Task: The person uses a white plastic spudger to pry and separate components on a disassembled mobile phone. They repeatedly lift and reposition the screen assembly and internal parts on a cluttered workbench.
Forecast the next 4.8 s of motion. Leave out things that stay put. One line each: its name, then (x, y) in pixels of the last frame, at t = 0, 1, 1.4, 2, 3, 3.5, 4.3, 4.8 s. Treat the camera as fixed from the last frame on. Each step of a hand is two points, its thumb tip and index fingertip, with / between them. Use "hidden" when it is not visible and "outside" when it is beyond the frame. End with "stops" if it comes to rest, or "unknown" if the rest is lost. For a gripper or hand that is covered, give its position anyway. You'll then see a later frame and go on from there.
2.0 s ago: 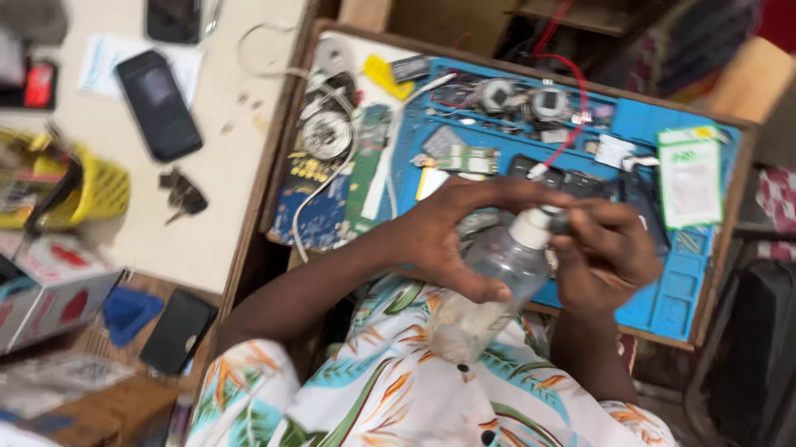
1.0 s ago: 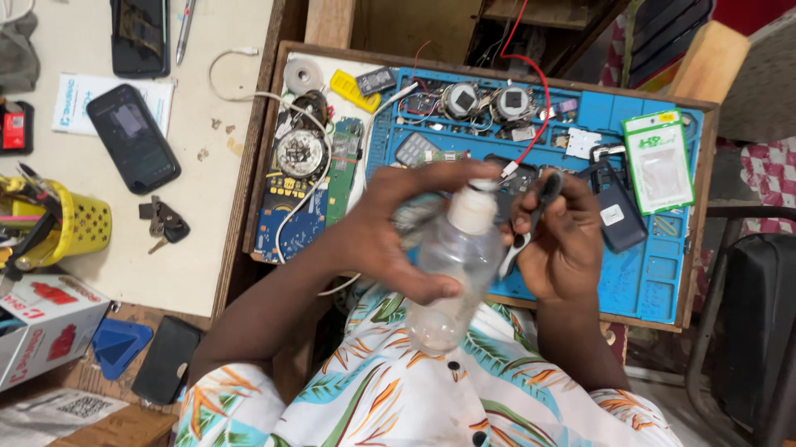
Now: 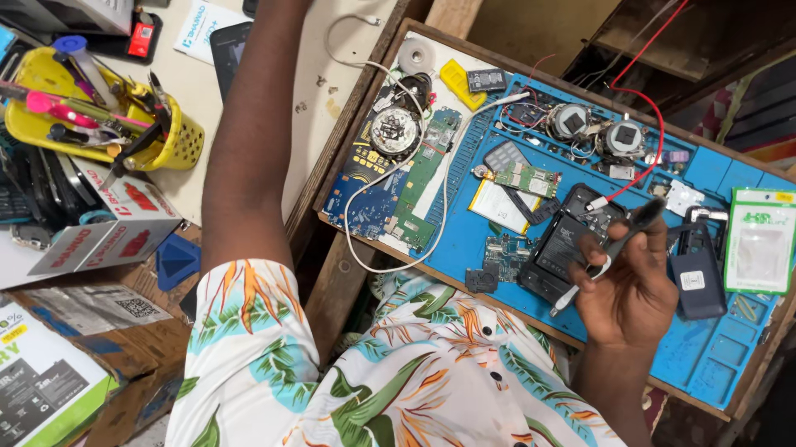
white-handled cleaning brush: (606, 258) (590, 246) (586, 237) (574, 237) (567, 224) (582, 248) (577, 246) (570, 227)
left hand: outside (524, 202)/(527, 203) (503, 244)/(499, 182) (504, 253)/(496, 172) (507, 248)/(507, 167) (507, 248)/(509, 168) (507, 253)/(514, 170) (508, 253)/(517, 172)
right hand: (645, 246)/(647, 225) (561, 236)/(560, 215) (546, 234)/(536, 213) (530, 233)/(521, 205) (526, 231)/(518, 199) (532, 232)/(524, 202) stops

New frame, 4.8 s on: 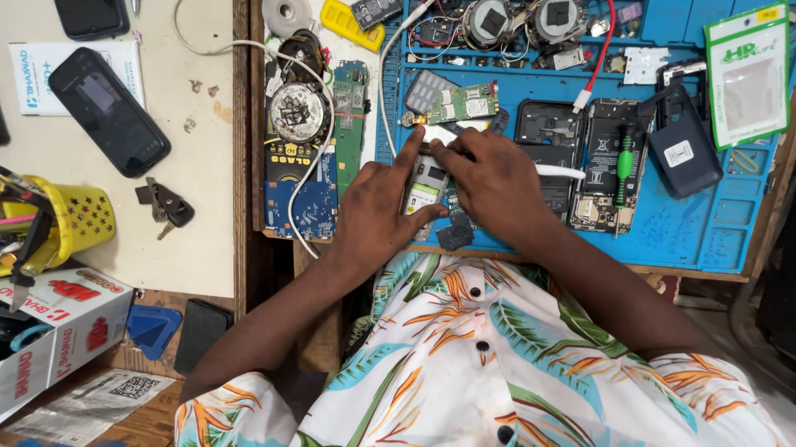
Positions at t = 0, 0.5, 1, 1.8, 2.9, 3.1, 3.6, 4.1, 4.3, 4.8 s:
white-handled cleaning brush: (504, 161) (526, 181) (520, 186) (509, 179) (520, 194) (522, 195) (523, 192) (515, 186) (515, 185) (532, 186)
right hand: (466, 189)/(443, 157) (474, 193)/(449, 163) (471, 200)/(447, 171) (470, 197)/(450, 175) (472, 203)/(446, 179) (475, 202)/(447, 179) (471, 201)/(447, 178) (463, 193)/(443, 165) (470, 199)/(447, 168) (480, 191)/(459, 159)

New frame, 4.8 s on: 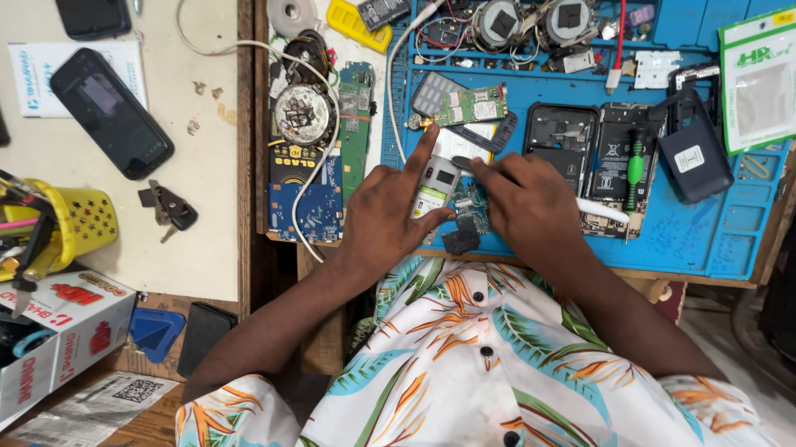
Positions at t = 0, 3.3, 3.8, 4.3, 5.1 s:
white-handled cleaning brush: (540, 190) (589, 169) stops
grey keypad phone housing: (434, 195) (403, 204) stops
right hand: (487, 193)/(466, 160) (582, 174)/(585, 158) (574, 177)/(580, 159) (581, 176)/(585, 163) (583, 179)/(586, 164)

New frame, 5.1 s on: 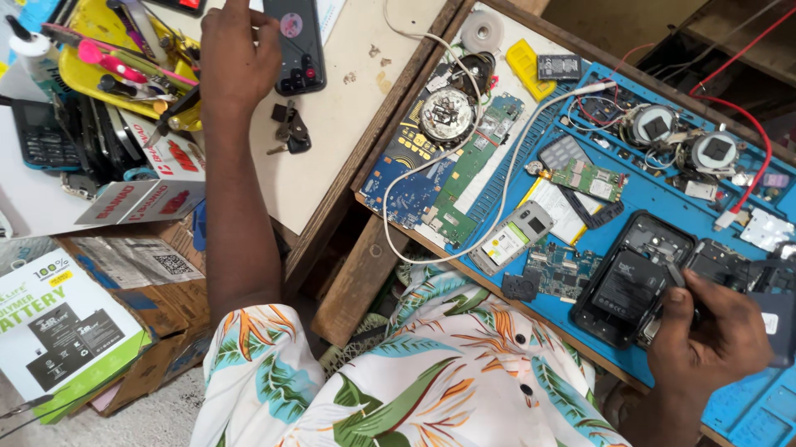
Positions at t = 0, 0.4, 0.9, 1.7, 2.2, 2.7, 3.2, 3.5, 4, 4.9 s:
white-handled cleaning brush: (688, 289) (693, 289) (698, 291) (670, 281) (599, 271) (580, 265) (574, 266) (575, 268) (573, 261) (561, 260)
black smartphone with lit screen: (295, 34) (295, 34) (295, 34) (338, 76) (352, 100) (338, 112) stops
left hand: (274, 30)/(264, 2) (280, 30)/(271, 11) (279, 30)/(272, 35) (334, 114)/(317, 21) (356, 134)/(352, 40) (473, 262)/(527, 202) (471, 264)/(527, 203) (474, 261)/(530, 203) (471, 259)/(528, 203) (481, 261)/(528, 200)
right hand: (682, 298)/(690, 288) (687, 295)/(695, 286) (687, 296)/(696, 288) (651, 272)/(666, 268) (588, 266)/(596, 253) (535, 251)/(520, 228) (534, 247)/(522, 229) (538, 250)/(524, 227) (539, 251)/(525, 225) (531, 256)/(520, 227)

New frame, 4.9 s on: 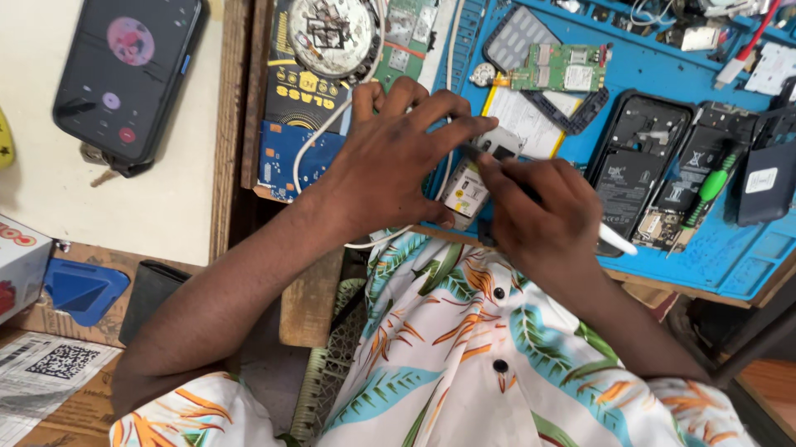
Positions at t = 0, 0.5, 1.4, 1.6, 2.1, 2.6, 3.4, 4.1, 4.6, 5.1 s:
white-handled cleaning brush: (551, 201) (553, 205) (591, 134) (588, 130) (587, 127) (601, 117) (586, 200) (533, 181) (542, 199) (554, 211)
grey keypad phone housing: (476, 178) (479, 180) (470, 194) (466, 201) (466, 203) (472, 196) (470, 173) (472, 167) (474, 177) (485, 185)
left hand: (446, 221)/(491, 127) (447, 222)/(491, 126) (450, 229)/(492, 135) (445, 228)/(492, 134) (444, 230)/(495, 134) (443, 232)/(496, 138) (479, 201)/(505, 105) (483, 187)/(493, 156) (485, 187)/(489, 156) (494, 198)/(499, 163)
right hand: (507, 198)/(487, 169) (512, 188)/(491, 165) (501, 182)/(478, 172) (502, 190)/(474, 181) (497, 207)/(468, 198) (492, 204)/(460, 196) (583, 206)/(598, 179) (525, 191)/(526, 181) (535, 197)/(533, 195) (541, 208)/(541, 209)

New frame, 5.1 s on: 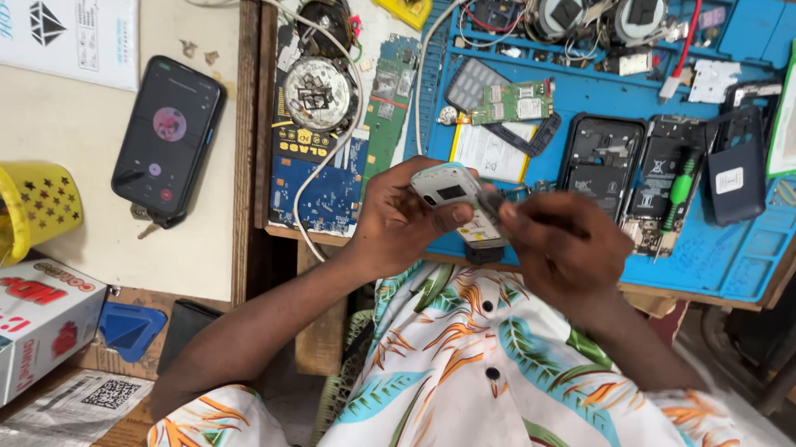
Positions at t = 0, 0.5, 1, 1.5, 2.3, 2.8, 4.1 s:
white-handled cleaning brush: (517, 217) (513, 222) (511, 210) (530, 238) (527, 228) (547, 190) (538, 214)
grey keypad phone housing: (459, 202) (465, 214) (468, 216) (457, 204) (435, 162) (483, 216) (454, 202)
left hand: (462, 212)/(465, 182) (472, 225)/(475, 193) (477, 226)/(478, 194) (466, 215)/(468, 187) (417, 161)/(423, 130) (481, 224)/(489, 180) (454, 193)/(471, 162)
right hand: (508, 217)/(503, 216) (506, 220)/(501, 221) (510, 210)/(498, 206) (525, 232)/(515, 229) (508, 236)/(538, 215) (526, 189)/(558, 170) (535, 213)/(549, 201)

